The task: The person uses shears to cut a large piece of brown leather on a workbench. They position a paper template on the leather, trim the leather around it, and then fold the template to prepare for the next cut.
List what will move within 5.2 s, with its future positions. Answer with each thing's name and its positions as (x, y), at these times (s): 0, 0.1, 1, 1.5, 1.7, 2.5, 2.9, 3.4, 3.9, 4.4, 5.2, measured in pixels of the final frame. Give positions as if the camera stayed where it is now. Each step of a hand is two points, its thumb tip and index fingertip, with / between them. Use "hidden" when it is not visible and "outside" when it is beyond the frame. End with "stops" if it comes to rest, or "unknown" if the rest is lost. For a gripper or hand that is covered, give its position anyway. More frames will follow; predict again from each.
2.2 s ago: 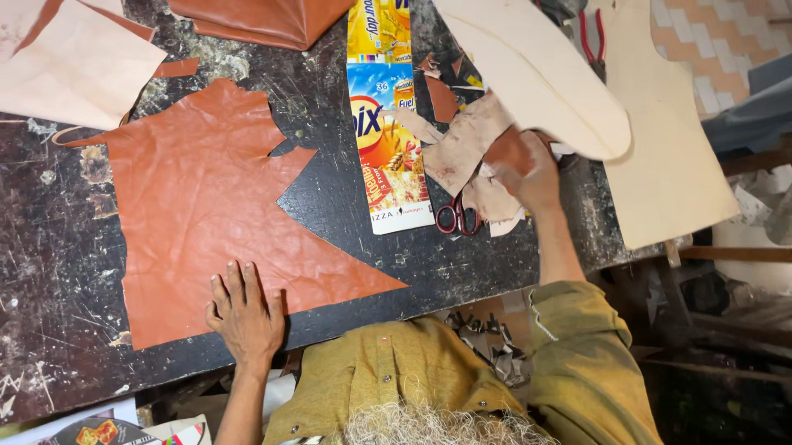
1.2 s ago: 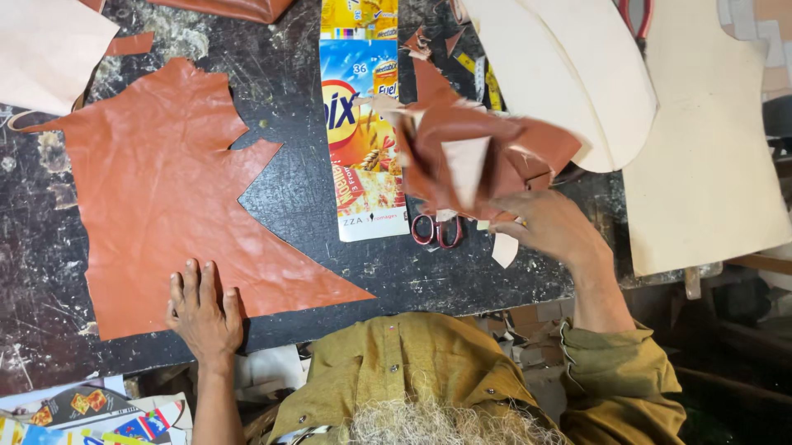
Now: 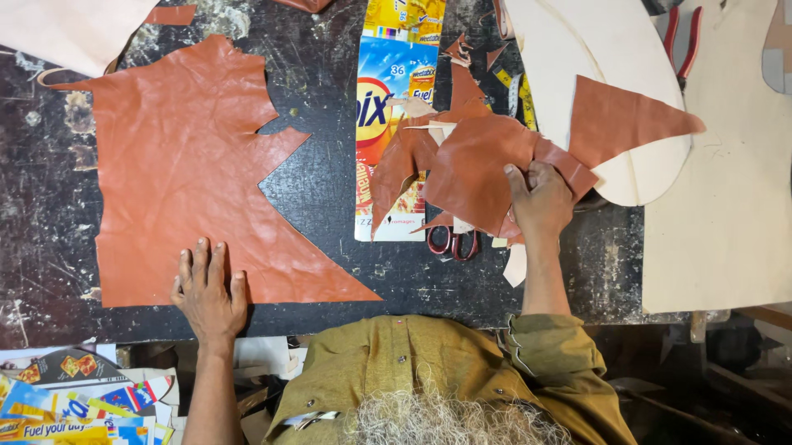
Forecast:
pale square template: hidden hidden (172, 254) (105, 279) (116, 275) (136, 282) (229, 270) (227, 270) (224, 274) (217, 276) (135, 280)
bunch of leather scraps: (483, 171) (477, 171) (393, 203) stops
left hand: (241, 273)/(221, 245) (241, 272)/(220, 245) (122, 313)/(80, 291) (50, 304)/(41, 284) (68, 292)/(48, 267) (135, 305)/(112, 276) (250, 303)/(241, 262) (182, 299)/(172, 268) (172, 297)/(167, 270) (170, 304)/(162, 278) (110, 326)/(91, 303)
right hand: (529, 172)/(540, 173) (522, 174)/(534, 172) (198, 301)/(176, 281) (177, 301)/(168, 282) (259, 269)/(275, 256) (305, 291)/(305, 281) (278, 316)/(280, 294) (279, 314)/(280, 294) (276, 315)/(277, 299) (260, 319)/(263, 300) (184, 326)/(176, 309)

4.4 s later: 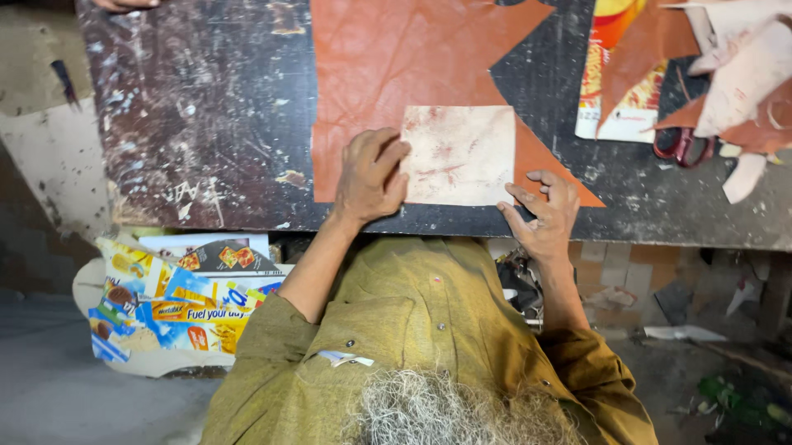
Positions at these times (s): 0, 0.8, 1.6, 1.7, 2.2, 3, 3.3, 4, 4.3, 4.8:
large brown leather piece: (411, 52) (411, 52) (411, 52) (411, 52) (411, 52) (411, 52) (411, 52) (415, 73) (418, 70) (407, 49)
pale square template: (458, 155) (366, 154) (369, 153) (370, 153) (369, 154) (369, 149) stops
left hand: (406, 182)/(407, 150) (329, 204)/(316, 176) (328, 204)/(321, 176) (327, 203)/(321, 175) (321, 197)/(318, 172) (318, 186)/(310, 186) (315, 195)/(307, 196) (323, 194)/(304, 194) (317, 194)/(300, 191) (322, 172)/(320, 143)
right hand: (490, 207)/(501, 186) (412, 207)/(416, 186) (422, 206)/(425, 187) (422, 205)/(425, 187) (416, 197)/(417, 184) (356, 177)/(346, 135) (357, 174)/(346, 133) (358, 172)/(346, 132) (361, 173)/(350, 132) (412, 149)/(408, 131)

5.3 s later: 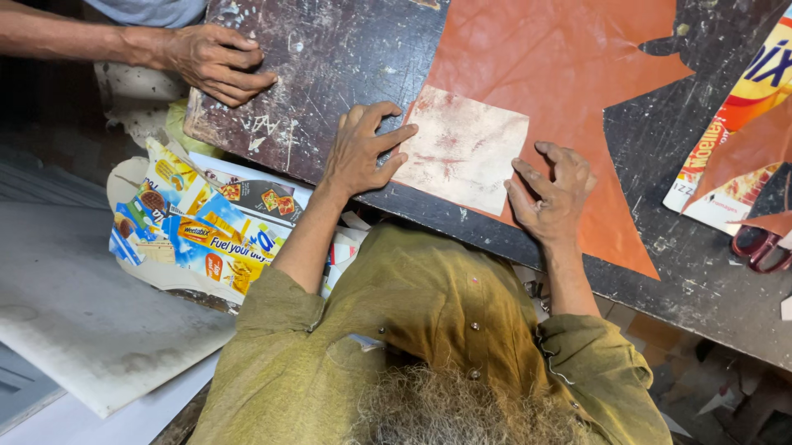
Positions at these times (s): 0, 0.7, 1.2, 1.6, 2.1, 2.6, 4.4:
pale square template: (460, 150) (461, 150) (462, 151) (463, 156) (458, 153) (458, 153) (456, 170)
left hand: (403, 161)/(414, 132) (403, 160)/(415, 133) (406, 150)/(413, 115) (499, 179)/(510, 128) (497, 183)/(510, 133) (497, 185)/(511, 134) (502, 188)/(495, 150)
right hand: (508, 185)/(516, 167) (505, 188)/(515, 168) (510, 191)/(519, 169) (515, 194)/(533, 156) (508, 190)/(522, 157) (550, 200)/(564, 177) outside

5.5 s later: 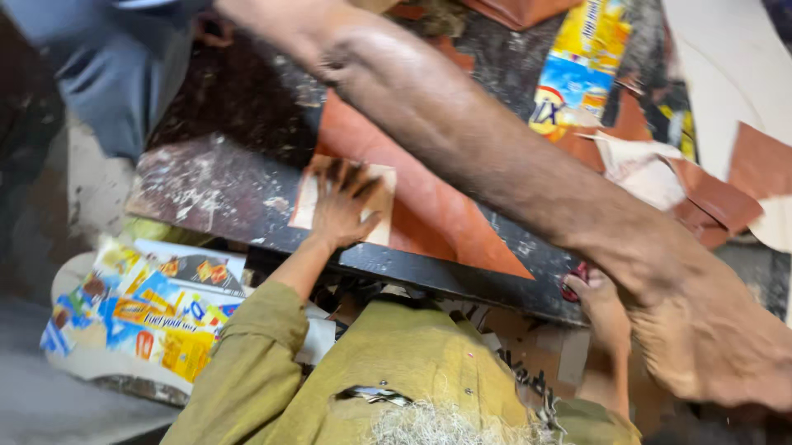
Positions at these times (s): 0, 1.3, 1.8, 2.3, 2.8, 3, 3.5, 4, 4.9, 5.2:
red-handled shears: (579, 278) (592, 252) (557, 278) (430, 325) (387, 282) (386, 280) (383, 279) (382, 258) (380, 238) (381, 230)
right hand: (561, 268)/(588, 265) (572, 264)/(582, 276) (533, 298)/(530, 306) (441, 343)/(426, 363) (381, 304)/(379, 318) (375, 294)/(376, 308) (369, 292)/(374, 310) (372, 272)/(374, 296) (368, 242)/(373, 267) (371, 239)/(376, 263)

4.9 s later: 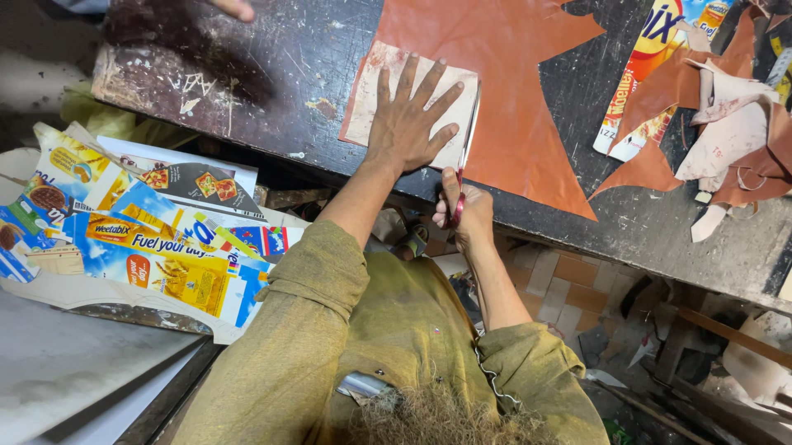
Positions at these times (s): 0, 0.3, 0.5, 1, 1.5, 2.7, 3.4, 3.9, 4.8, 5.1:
pale square template: (412, 105) (414, 104) (414, 104) (418, 101) (426, 96) (425, 97) (425, 99) (422, 100) (420, 104) (415, 109)
red-handled shears: (462, 167) (463, 157) (465, 155) (540, 110) (548, 87) (509, 66) (485, 57) (482, 60) (587, 144) (584, 140)
left hand: (456, 128)/(461, 81) (457, 129)/(462, 81) (455, 129)/(461, 80) (461, 125)/(458, 78) (464, 123)/(464, 74) (466, 128)/(458, 77) (469, 128)/(459, 76) (468, 127)/(457, 77) (449, 124)/(470, 119) (457, 113)/(459, 115)
right hand: (446, 169)/(441, 198) (449, 166)/(444, 194) (467, 158)/(459, 186) (541, 128)/(545, 151) (569, 113)/(592, 109) (523, 97)/(551, 92) (490, 84)/(522, 80) (500, 93)/(523, 96) (565, 169)/(587, 186) (558, 169)/(579, 187)

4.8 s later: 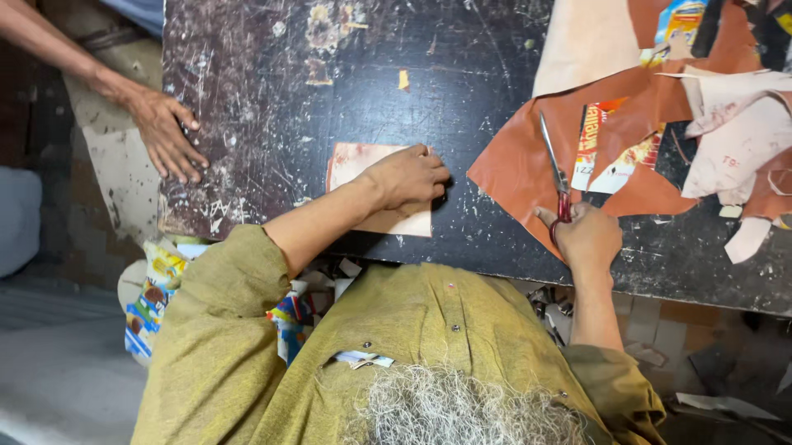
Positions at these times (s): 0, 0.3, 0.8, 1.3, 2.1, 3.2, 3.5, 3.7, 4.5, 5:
pale square template: (380, 189) (379, 193) (384, 123) (375, 142) (375, 141) (377, 141) (375, 141) (377, 142) (370, 143) (367, 140)
red-handled shears: (561, 183) (556, 180) (560, 180) (563, 179) (564, 178) (564, 178) (563, 178) (564, 178) (469, 229) (461, 212)
small square of brown leather: (371, 185) (373, 189) (388, 128) (380, 141) (379, 140) (381, 140) (380, 140) (381, 141) (374, 143) (371, 139)
left hand: (410, 198)/(429, 190) (418, 186)/(422, 186) (362, 116)/(350, 109) (350, 160)/(320, 154) (410, 176)/(402, 140) (412, 176)/(406, 140) (412, 178)/(405, 141) (413, 176)/(406, 140) (411, 184)/(395, 138) (409, 179)/(403, 159)
right hand: (540, 213)/(573, 224) (533, 214)/(565, 226) (536, 211)/(570, 224) (540, 206)/(571, 220) (541, 206)/(571, 221) (541, 206)/(573, 224) (540, 206)/(573, 225) (539, 207)/(573, 225) (494, 231)/(492, 260) (472, 210)/(470, 240)

